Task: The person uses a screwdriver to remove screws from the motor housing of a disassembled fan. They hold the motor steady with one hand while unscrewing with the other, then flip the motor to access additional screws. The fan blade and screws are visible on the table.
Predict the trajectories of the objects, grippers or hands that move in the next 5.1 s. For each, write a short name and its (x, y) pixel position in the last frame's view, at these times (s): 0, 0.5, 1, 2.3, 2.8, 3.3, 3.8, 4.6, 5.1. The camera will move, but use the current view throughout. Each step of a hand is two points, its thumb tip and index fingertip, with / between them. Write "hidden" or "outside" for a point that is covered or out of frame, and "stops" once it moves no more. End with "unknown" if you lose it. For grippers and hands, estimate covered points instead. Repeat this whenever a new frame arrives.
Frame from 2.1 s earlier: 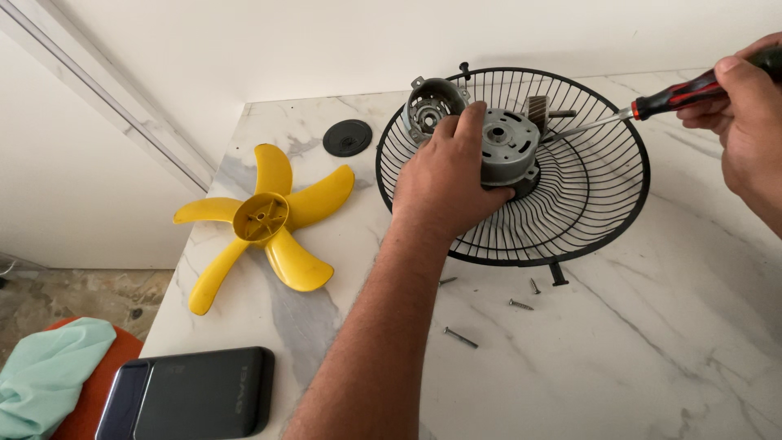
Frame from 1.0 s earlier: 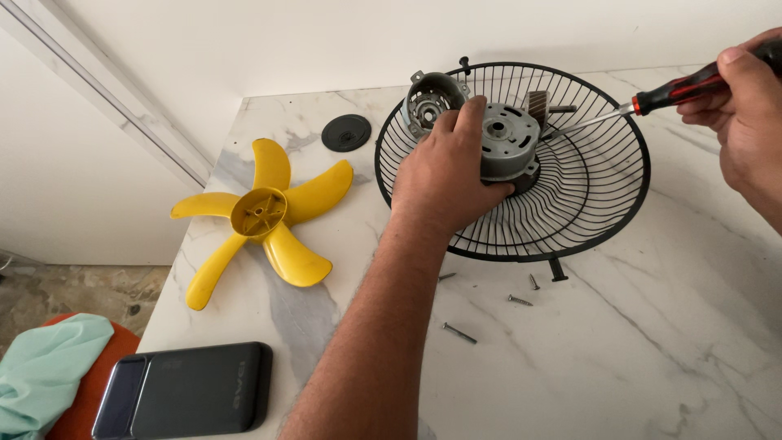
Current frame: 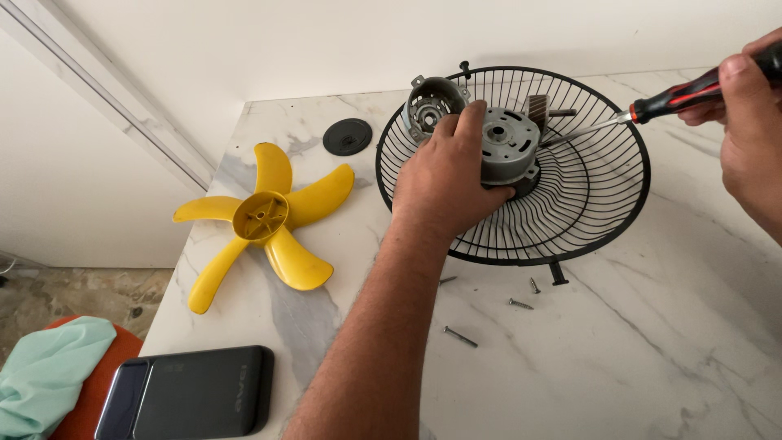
red and black screwdriver: (661, 104) (656, 103) (668, 97) (665, 98) (672, 93) (677, 90) (662, 93) stops
right hand: (745, 70)/(727, 89) (728, 72)/(727, 63) (714, 79)/(701, 86) (720, 81)/(724, 68) (730, 71)/(736, 56) (736, 65)/(723, 68) (721, 66)/(736, 53) (733, 67)/(730, 60) (730, 66)/(731, 55)

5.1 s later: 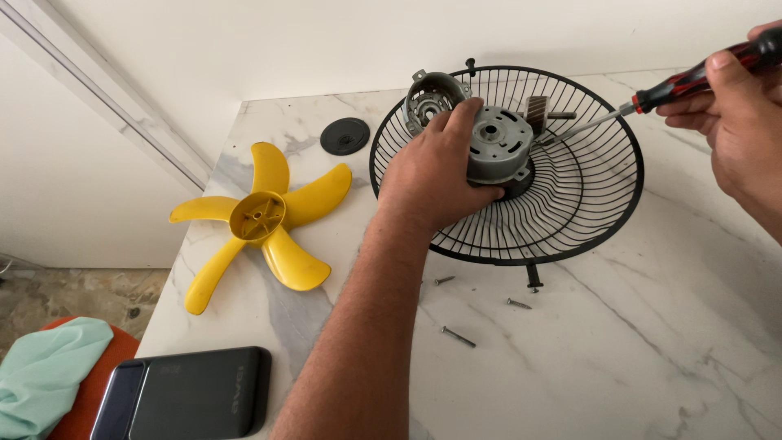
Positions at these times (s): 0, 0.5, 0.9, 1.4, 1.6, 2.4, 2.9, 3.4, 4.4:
right hand: (728, 62)/(729, 51) (729, 64)/(729, 53) (735, 60)/(721, 65) (738, 61)/(723, 66) (731, 62)/(727, 56) (732, 58)/(714, 67) (735, 62)/(736, 49) (722, 63)/(720, 56) (721, 62)/(722, 56)

